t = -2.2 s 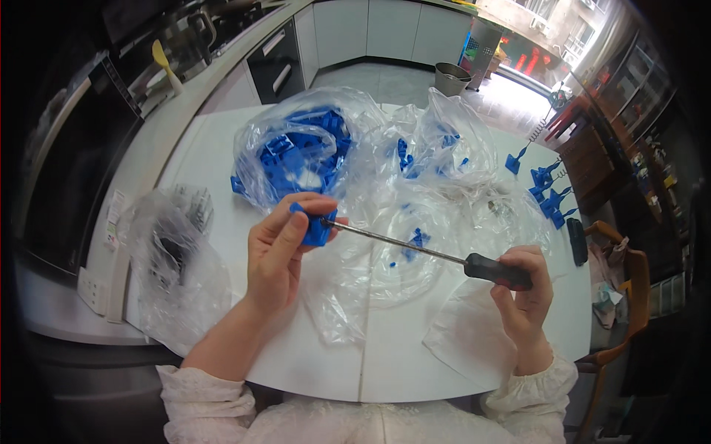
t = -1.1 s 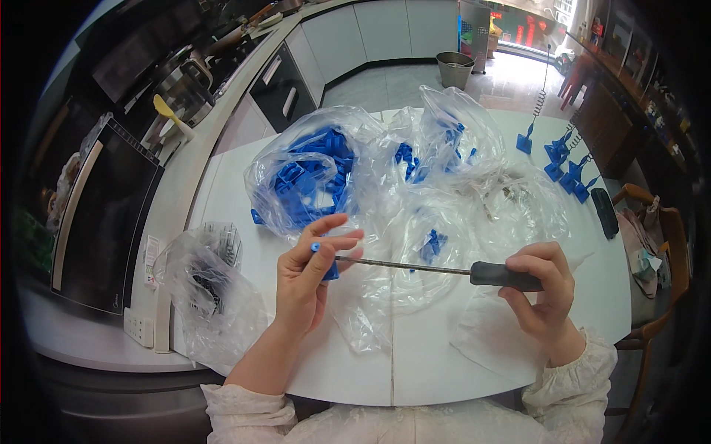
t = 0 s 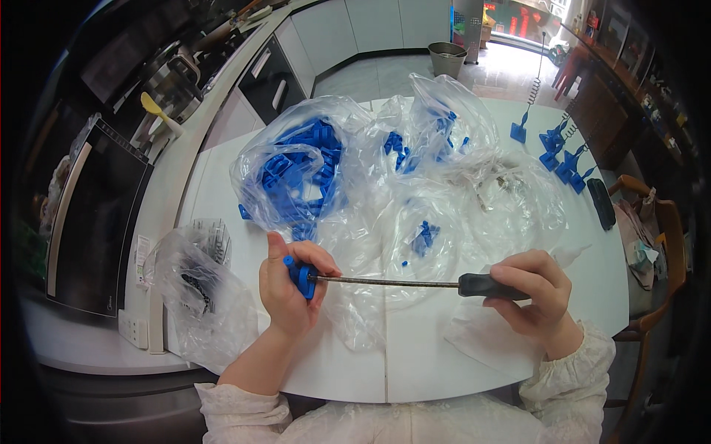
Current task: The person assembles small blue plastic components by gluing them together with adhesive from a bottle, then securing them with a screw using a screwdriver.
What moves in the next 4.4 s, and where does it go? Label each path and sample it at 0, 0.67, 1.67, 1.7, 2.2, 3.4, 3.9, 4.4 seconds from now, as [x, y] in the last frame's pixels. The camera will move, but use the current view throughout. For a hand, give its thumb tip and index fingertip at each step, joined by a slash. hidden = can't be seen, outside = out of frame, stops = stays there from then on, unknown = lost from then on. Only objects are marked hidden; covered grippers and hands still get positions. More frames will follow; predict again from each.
blue plastic component: [303, 277] [303, 281] [309, 280] [310, 280] [310, 281] [405, 315] [416, 316] [416, 326]
black and red screwdriver: [467, 285] [462, 288] [463, 290] [463, 290] [464, 285] [596, 275] stops
left hand: [259, 235]/[323, 272] [269, 243]/[326, 277] [279, 243]/[331, 278] [279, 243]/[332, 278] [277, 243]/[330, 277] [419, 346]/[423, 296] [419, 337]/[436, 285] [416, 346]/[433, 305]
right hand: [487, 297]/[496, 269] [486, 296]/[485, 277] [481, 301]/[484, 280] [481, 301]/[484, 280] [481, 296]/[484, 277] [598, 287]/[605, 284] [609, 296]/[622, 288] [438, 334]/[423, 306]

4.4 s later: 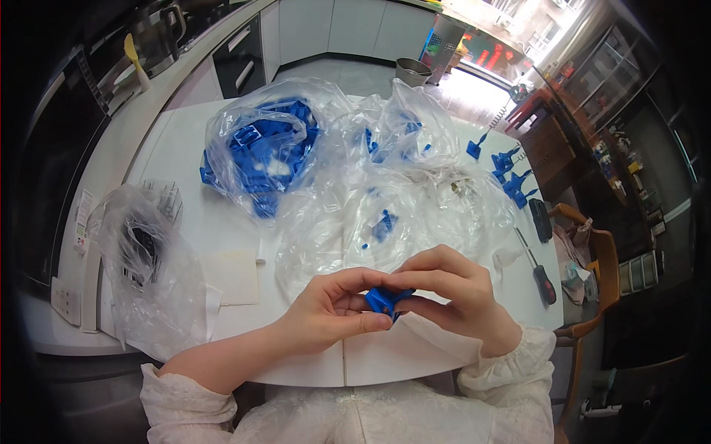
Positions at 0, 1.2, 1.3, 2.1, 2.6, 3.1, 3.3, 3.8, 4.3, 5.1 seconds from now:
blue plastic component: [382, 302] [375, 287] [375, 284] [372, 297] [379, 309] [373, 303] [362, 297] [369, 311] [361, 309] [366, 316]
left hand: [383, 321]/[396, 283] [372, 286]/[382, 258] [373, 291]/[382, 257] [376, 319]/[386, 280] [379, 331]/[392, 290] [364, 280]/[385, 282] [359, 275]/[381, 292] [366, 296]/[371, 309] [356, 287]/[368, 301] [359, 283]/[379, 303]
right hand: [401, 311]/[394, 280] [389, 310]/[389, 282] [385, 310]/[390, 274] [383, 312]/[390, 291] [388, 290]/[390, 275] [386, 301]/[384, 273] [378, 320]/[376, 275] [366, 330]/[373, 290] [371, 324]/[383, 313] [374, 324]/[373, 303]

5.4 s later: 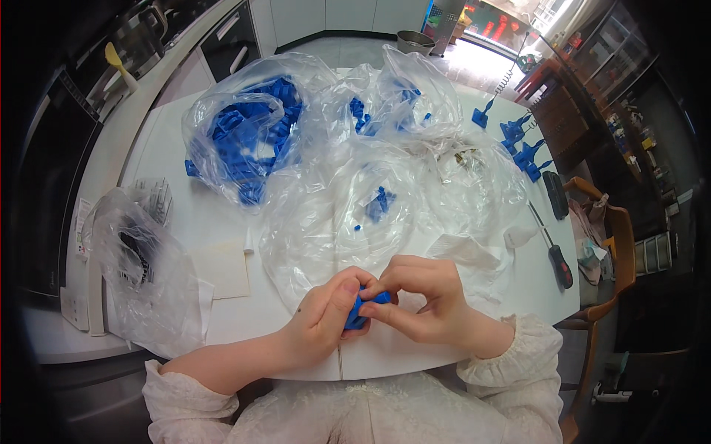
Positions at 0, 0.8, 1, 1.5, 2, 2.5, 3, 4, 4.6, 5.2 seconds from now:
blue plastic component: [360, 311] [344, 280] [338, 277] [335, 276] [332, 279] [332, 283] [333, 285] [330, 278] [344, 281] [376, 279]
black and red screwdriver: [554, 252] [554, 252] [555, 251] [603, 284] [463, 349] [461, 353] [461, 355] [460, 359] [570, 283] [545, 269]
left hand: [351, 277]/[376, 299] [330, 241]/[368, 254] [330, 243]/[368, 261] [329, 240]/[364, 265] [327, 241]/[353, 265] [326, 243]/[352, 267] [327, 246]/[353, 270] [319, 238]/[344, 263] [340, 248]/[372, 254] [376, 288]/[389, 249]
right hand: [369, 311]/[370, 296] [604, 240]/[593, 229] [553, 254]/[563, 243] [594, 291]/[591, 280] [473, 356]/[459, 339] [472, 357]/[454, 346] [472, 357]/[453, 349] [464, 364]/[463, 341] [567, 293]/[570, 278] [544, 274]/[554, 259]

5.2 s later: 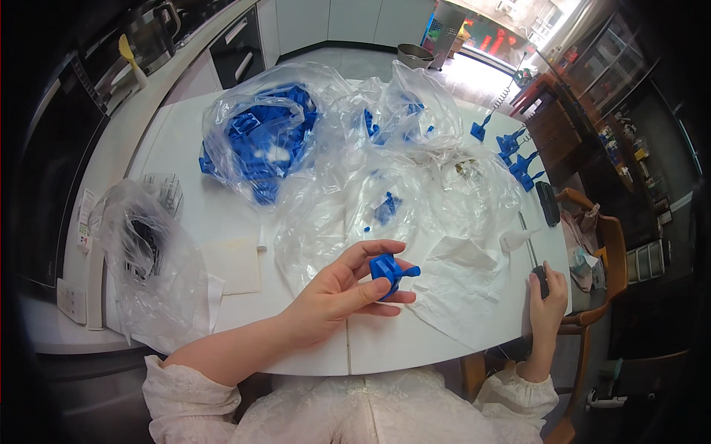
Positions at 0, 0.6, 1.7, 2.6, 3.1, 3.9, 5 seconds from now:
blue plastic component: [388, 274] [393, 289] [395, 292] [398, 302] [389, 294] [365, 295] [350, 298]
black and red screwdriver: [539, 272] [540, 269] [540, 269] [540, 269] [540, 269] [540, 269] [568, 317]
left hand: [389, 281]/[399, 247] [395, 308]/[402, 268] [392, 298]/[413, 273] [394, 325]/[415, 288] [389, 296]/[401, 277] [355, 265]/[383, 277] [358, 260]/[378, 296]
right hand: [537, 277]/[547, 263] [423, 303]/[418, 267] [398, 313]/[403, 268] [409, 282]/[392, 266] [395, 311]/[387, 263] [378, 309]/[383, 296] [569, 330]/[565, 318]

